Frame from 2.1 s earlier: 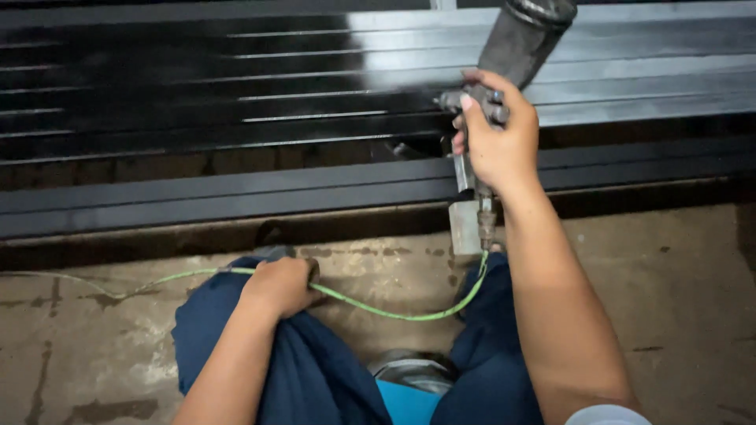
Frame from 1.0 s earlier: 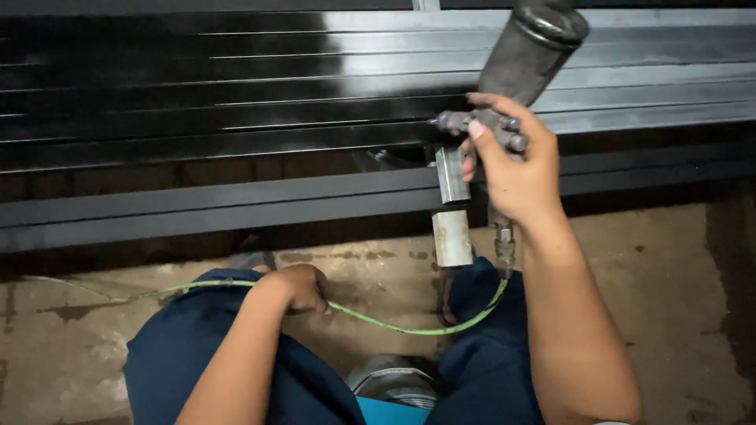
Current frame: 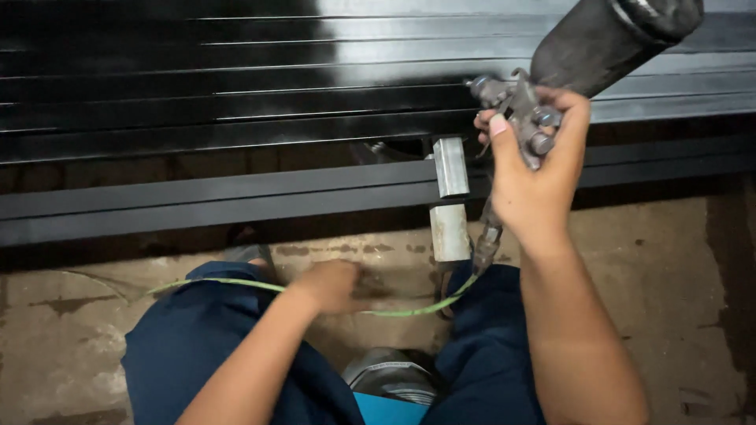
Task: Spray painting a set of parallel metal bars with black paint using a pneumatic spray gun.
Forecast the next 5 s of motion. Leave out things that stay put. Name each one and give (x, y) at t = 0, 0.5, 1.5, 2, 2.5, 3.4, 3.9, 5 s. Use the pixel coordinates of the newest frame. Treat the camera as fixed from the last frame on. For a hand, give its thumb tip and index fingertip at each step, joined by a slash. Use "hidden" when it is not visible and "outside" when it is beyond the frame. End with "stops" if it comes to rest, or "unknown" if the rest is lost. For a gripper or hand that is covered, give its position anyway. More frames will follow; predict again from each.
gray spray gun with paint cup: (526, 104) (468, 135) (550, 96) (565, 99) (528, 100) (408, 100) (418, 104) (529, 104)
green air hose: (364, 312) (307, 309) (359, 303) (315, 285) (310, 285) (298, 287) (301, 285) (315, 277)
left hand: (374, 308)/(366, 274) (471, 274)/(459, 212) (351, 314)/(340, 314) (286, 292)/(271, 286) (285, 288)/(272, 284) (272, 290)/(256, 286) (271, 288)/(257, 281) (297, 282)/(274, 277)
right hand: (499, 116)/(532, 99) (435, 156)/(460, 141) (505, 121)/(492, 139) (529, 117)/(521, 144) (495, 123)/(501, 146) (381, 128)/(390, 154) (386, 128)/(398, 149) (498, 124)/(498, 149)

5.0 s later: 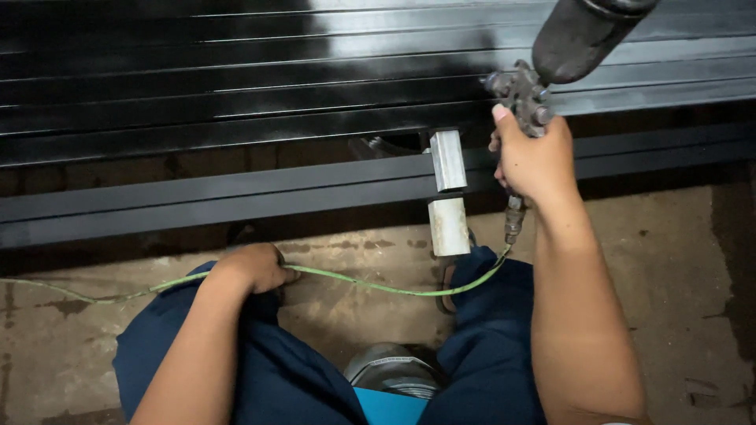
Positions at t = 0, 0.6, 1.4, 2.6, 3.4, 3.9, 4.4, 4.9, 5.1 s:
gray spray gun with paint cup: (528, 91) (533, 84) (451, 95) (475, 93) (510, 78) (449, 74) (394, 74) (375, 72) (418, 61)
green air hose: (317, 272) (314, 272) (311, 276) (313, 274) (313, 273) (305, 275) (301, 276) stops
left hand: (298, 277)/(276, 273) (295, 277)/(278, 271) (286, 278)/(269, 273) (287, 278)/(271, 273) (291, 277)/(272, 271) (283, 278)/(266, 273) (279, 282)/(263, 278) (275, 281)/(262, 278) (280, 276)/(264, 277)
right hand: (497, 112)/(498, 138) (506, 100)/(499, 133) (430, 110)/(434, 149) (447, 112)/(457, 133) (487, 91)/(482, 123) (428, 94)/(430, 121) (375, 91)/(379, 132) (356, 90)/(363, 119) (397, 75)/(401, 104)

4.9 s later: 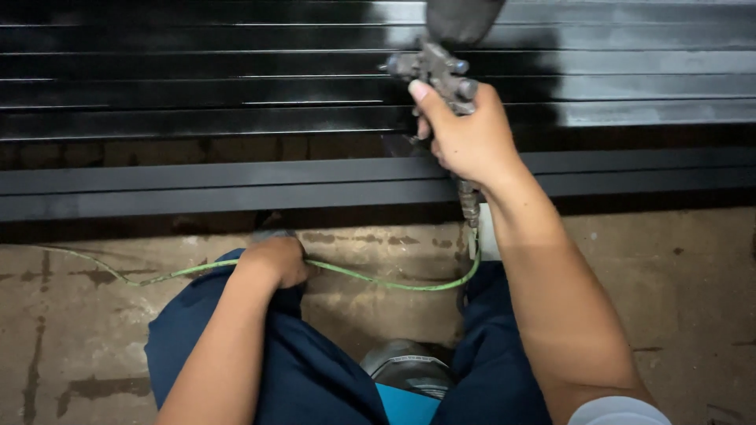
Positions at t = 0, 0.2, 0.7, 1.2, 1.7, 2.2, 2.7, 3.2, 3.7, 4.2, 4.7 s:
gray spray gun with paint cup: (441, 68) (488, 59) (572, 54) (636, 49) (623, 51) (570, 51) (506, 55) (461, 57) (486, 51) (529, 48) (578, 42)
green air hose: (331, 267) (331, 266) (340, 262) (347, 260) (348, 261) (340, 263) (336, 263) (334, 266) (333, 264) (335, 262) (339, 261)
left hand: (308, 272)/(294, 267) (314, 267)/(297, 267) (326, 267)/(306, 260) (332, 264)/(307, 266) (332, 265)/(307, 267) (325, 265)/(305, 261) (320, 266)/(299, 259) (314, 266)/(297, 267) (317, 266)/(296, 267) (322, 264)/(300, 263) (323, 265)/(299, 265)
right hand: (419, 86)/(421, 117) (462, 73)/(462, 103) (544, 63)/(543, 92) (606, 63)/(616, 70) (595, 57)/(612, 72) (540, 62)/(538, 89) (480, 72)/(484, 99) (437, 75)/(436, 93) (461, 66)/(462, 94) (500, 62)/(500, 94) (548, 53)/(542, 75)

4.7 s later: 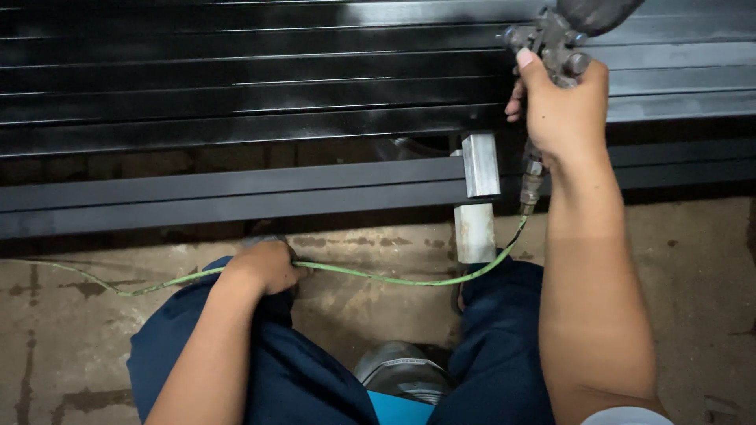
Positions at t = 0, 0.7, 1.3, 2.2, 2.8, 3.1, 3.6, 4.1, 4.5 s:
gray spray gun with paint cup: (555, 40) (515, 43) (431, 37) (562, 51) (616, 55) (586, 57) (534, 60) (485, 58) (454, 61)
left hand: (309, 273)/(286, 272) (307, 274)/(286, 273) (294, 277)/(275, 281) (314, 273)/(294, 263) (314, 273)/(292, 273) (314, 273)/(294, 269) (310, 275)/(289, 270) stops
right hand: (526, 52)/(521, 75) (489, 56)/(488, 87) (409, 58)/(414, 80) (535, 67)/(529, 94) (583, 66)/(573, 81) (556, 70)/(573, 82) (508, 73)/(515, 94) (460, 73)/(464, 96) (430, 79)/(435, 102)

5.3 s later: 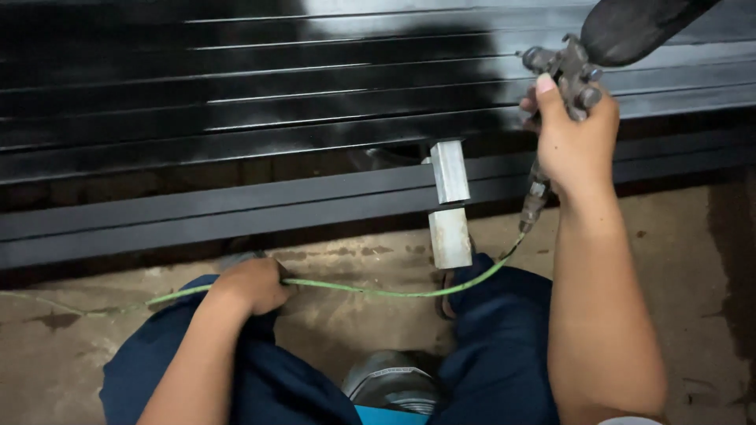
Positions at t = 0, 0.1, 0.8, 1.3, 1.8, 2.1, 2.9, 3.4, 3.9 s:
gray spray gun with paint cup: (574, 65) (588, 53) (489, 37) (412, 34) (373, 8) (404, 7) (531, 5) (575, 2) outside
green air hose: (317, 284) (319, 284) (306, 291) (302, 291) (302, 290) (303, 288) (319, 282) (325, 281) (318, 285)
left hand: (295, 288)/(275, 289) (300, 291)/(283, 293) (292, 297)/(268, 294) (281, 302)/(264, 296) (287, 296)/(267, 298) (292, 294)/(268, 305) (305, 288)/(285, 298) (308, 288)/(291, 293) (305, 292)/(285, 297)
right hand: (546, 77)/(541, 79) (556, 65)/(546, 76) (465, 50)/(468, 88) (387, 51)/(390, 86) (345, 21)/(350, 43) (376, 24)/(377, 39) (498, 20)/(500, 38) (539, 17)/(539, 28) (468, 20)/(473, 41)

